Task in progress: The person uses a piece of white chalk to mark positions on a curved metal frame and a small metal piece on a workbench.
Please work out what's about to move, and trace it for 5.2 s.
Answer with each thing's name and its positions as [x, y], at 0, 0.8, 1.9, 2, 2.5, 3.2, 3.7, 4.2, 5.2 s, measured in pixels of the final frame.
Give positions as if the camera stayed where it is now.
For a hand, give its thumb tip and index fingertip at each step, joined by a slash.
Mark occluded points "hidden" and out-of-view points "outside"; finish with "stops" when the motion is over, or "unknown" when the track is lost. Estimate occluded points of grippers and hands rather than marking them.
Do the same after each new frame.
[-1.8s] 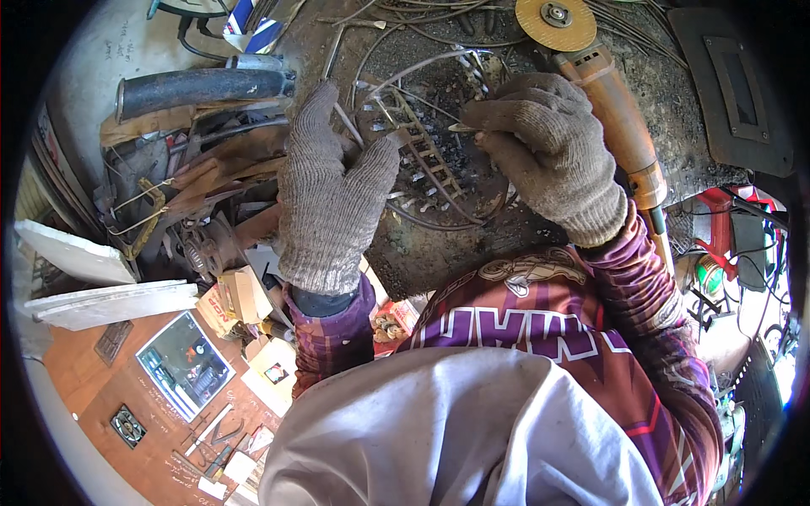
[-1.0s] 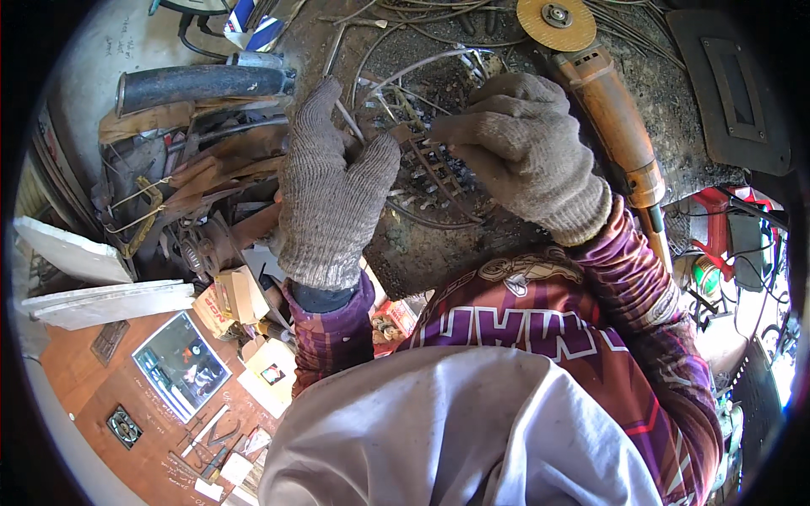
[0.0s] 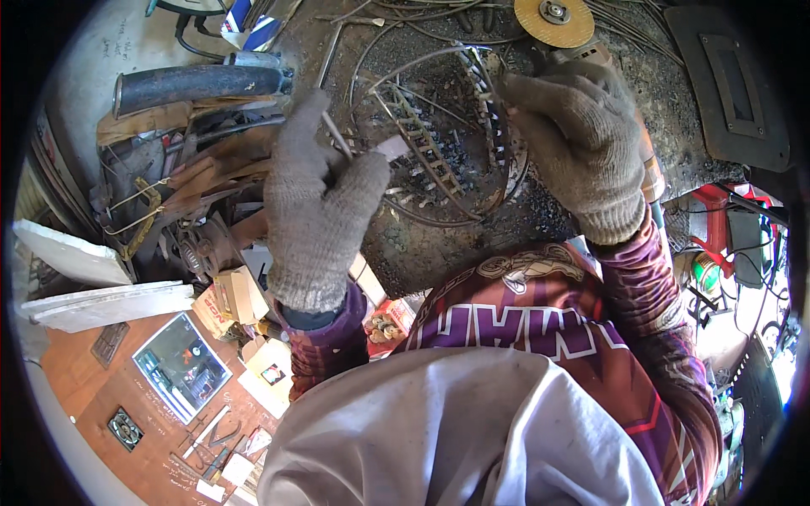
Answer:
small metal rod with flat tab: [352, 156] [371, 158] [366, 162] [359, 168] [388, 176] [388, 176] [388, 176] [397, 202] [401, 194]
thin grayish chalk sliver: [492, 97] [445, 155] [439, 138] [490, 111] [477, 156] [432, 165] [425, 165] [489, 171] [452, 190]
left hand: [380, 159]/[326, 111] [399, 162]/[342, 108] [394, 169]/[336, 113] [386, 176]/[325, 117] [409, 177]/[355, 115] [410, 176]/[355, 113] [407, 179]/[356, 111] [417, 204]/[364, 139] [426, 191]/[360, 134]
right hand: [512, 116]/[500, 99] [479, 166]/[460, 150] [487, 141]/[464, 124] [514, 133]/[501, 114] [504, 169]/[491, 153] [470, 186]/[447, 170] [467, 186]/[437, 167] [520, 183]/[506, 165] [484, 204]/[460, 186]

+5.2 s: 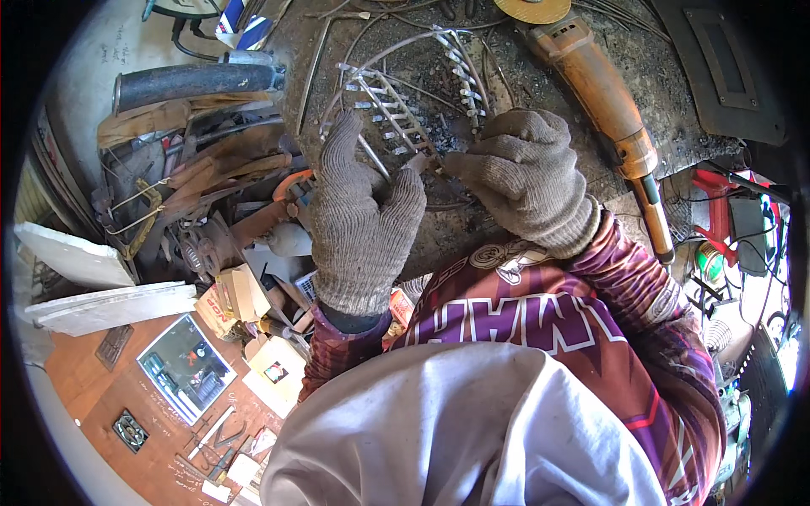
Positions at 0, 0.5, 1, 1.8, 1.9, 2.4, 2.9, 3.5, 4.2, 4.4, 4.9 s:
small metal rod with flat tab: [389, 176] [387, 176] [372, 188] [404, 191] [403, 189] [402, 189] [403, 190] [388, 214] [415, 205] stops
thin grayish chalk sliver: [439, 171] [424, 168] [462, 170] [485, 180] [483, 179] [462, 182] [436, 177] [496, 168] [483, 186] [468, 192] [455, 191]
left hand: [413, 173]/[347, 119] [414, 171]/[348, 117] [400, 189]/[336, 135] [427, 193]/[372, 142] [427, 189]/[377, 147] [433, 185]/[374, 140] [426, 189]/[369, 135] [408, 207]/[382, 184] [437, 203]/[379, 153] stops
right hand: [474, 184]/[447, 166] [466, 182]/[436, 164] [504, 171]/[482, 158] [508, 189]/[498, 177] [506, 191]/[496, 176] [492, 193]/[474, 179] [476, 195]/[449, 177] [520, 180]/[507, 165] [509, 199]/[495, 185] [503, 203]/[483, 190] [490, 205]/[464, 189]

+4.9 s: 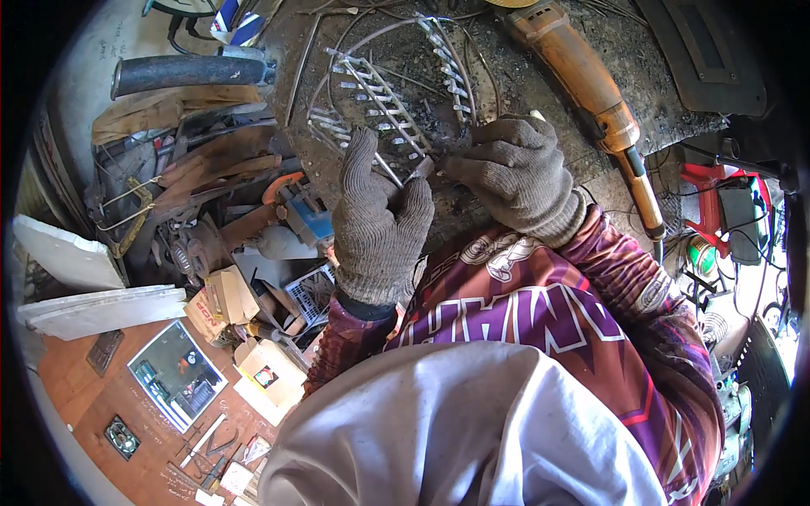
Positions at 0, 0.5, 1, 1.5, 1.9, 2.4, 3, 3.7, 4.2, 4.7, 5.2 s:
small metal rod with flat tab: [401, 185] [401, 184] [402, 184] [394, 211] [308, 103] [314, 87] [331, 104] [353, 126] [369, 142] [385, 154] [400, 166]
left hand: [423, 184]/[363, 133] [414, 186]/[359, 133] [419, 189]/[364, 137] [407, 206]/[340, 159] [330, 99]/[259, 58] [333, 84]/[282, 41] [348, 101]/[306, 38] [368, 123]/[340, 57] [385, 140]/[366, 73] [395, 156]/[382, 87] [406, 170]/[399, 102]
right hand: [476, 186]/[449, 168] [470, 187]/[445, 170] [483, 172]/[458, 155] [521, 170]/[512, 155] [514, 167]/[507, 152] stops

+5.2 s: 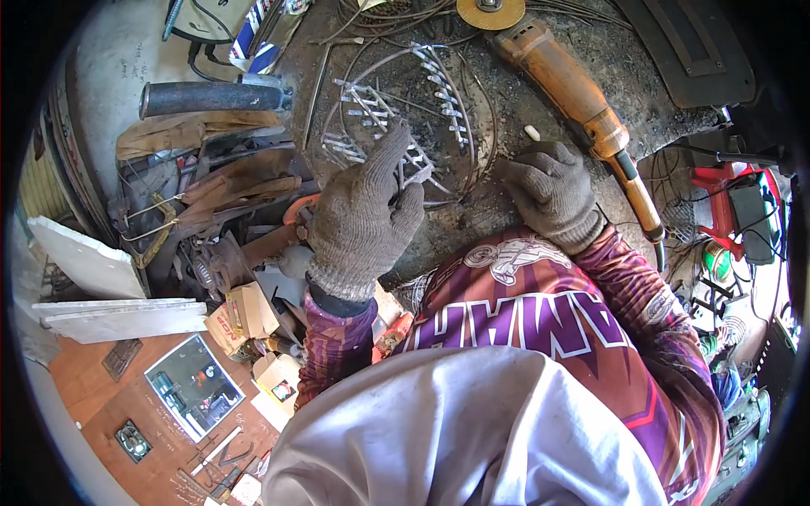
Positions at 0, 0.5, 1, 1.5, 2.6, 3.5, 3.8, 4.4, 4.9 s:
small metal rod with flat tab: [404, 185] [416, 195] [419, 216] [420, 205] [415, 204] [411, 206] [387, 233] [398, 242] hidden
left hand: [411, 188]/[400, 127] [424, 197]/[410, 136] [433, 215]/[395, 168] [435, 207]/[394, 170] [429, 204]/[380, 169] [430, 206]/[377, 168] [403, 230]/[355, 199] [415, 241]/[377, 206] [490, 210]/[488, 185]
right hand: [514, 185]/[502, 168] [515, 185]/[503, 168] [510, 183]/[499, 167] [511, 179]/[500, 164] [486, 200]/[457, 190] [501, 182]/[483, 169] [536, 183]/[528, 170] [503, 197]/[492, 180] [547, 207]/[542, 186]

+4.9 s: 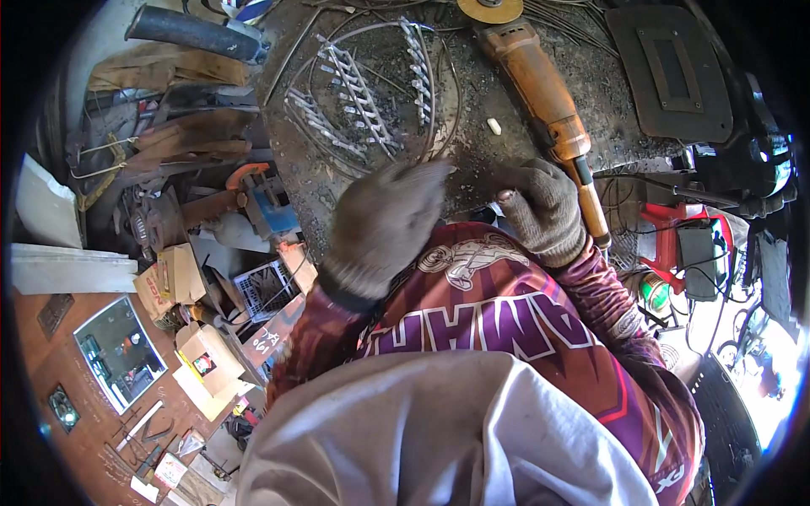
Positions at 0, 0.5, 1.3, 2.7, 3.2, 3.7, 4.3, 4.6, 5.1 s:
white chalk piece: [494, 126] [420, 97] [306, 71] [373, 76] [370, 53] [360, 59] [361, 57] [379, 46] [368, 66]
curved metal frame with toothed ribs: [364, 96] [364, 96] [364, 96] [380, 100] [422, 107] [422, 107] [425, 107] [428, 107] [430, 111]
left hand: [438, 190]/[440, 167] [492, 146]/[491, 138] [303, 82]/[297, 65] [309, 141]/[287, 108] [326, 152]/[297, 128] stops
right hand: [495, 197]/[494, 177] [515, 188]/[511, 172] [471, 163]/[471, 147] [372, 91]/[364, 67] [362, 62]/[369, 47] [356, 64]/[361, 44] [357, 60]/[362, 41] [370, 52]/[381, 36] [364, 70]/[374, 58]

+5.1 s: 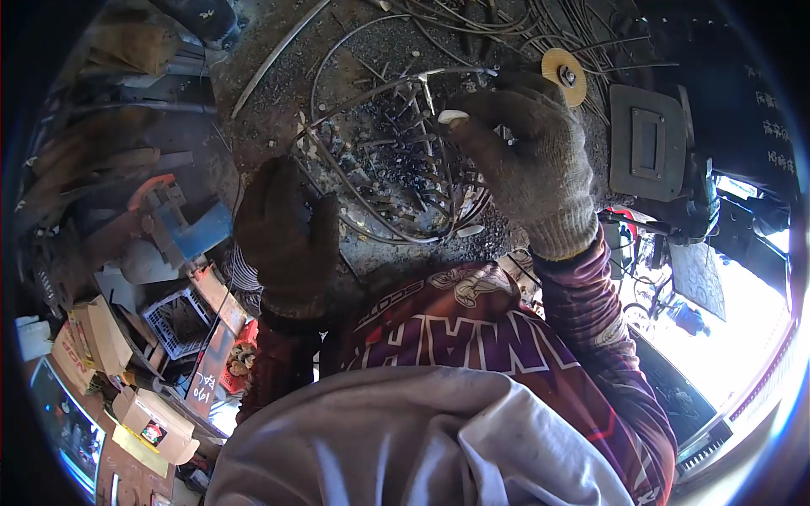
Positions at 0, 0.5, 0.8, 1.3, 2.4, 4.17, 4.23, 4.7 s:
white chalk piece: [452, 116] [465, 110] [453, 117] [478, 113] [448, 138] [478, 155] [468, 155] [482, 155]
right hand: [455, 125]/[463, 109] [467, 118]/[475, 109] [459, 122]/[465, 111] [478, 124]/[485, 106] [455, 146]/[465, 122] [475, 164]/[481, 144] [471, 167]/[478, 146] [480, 164]/[486, 146]

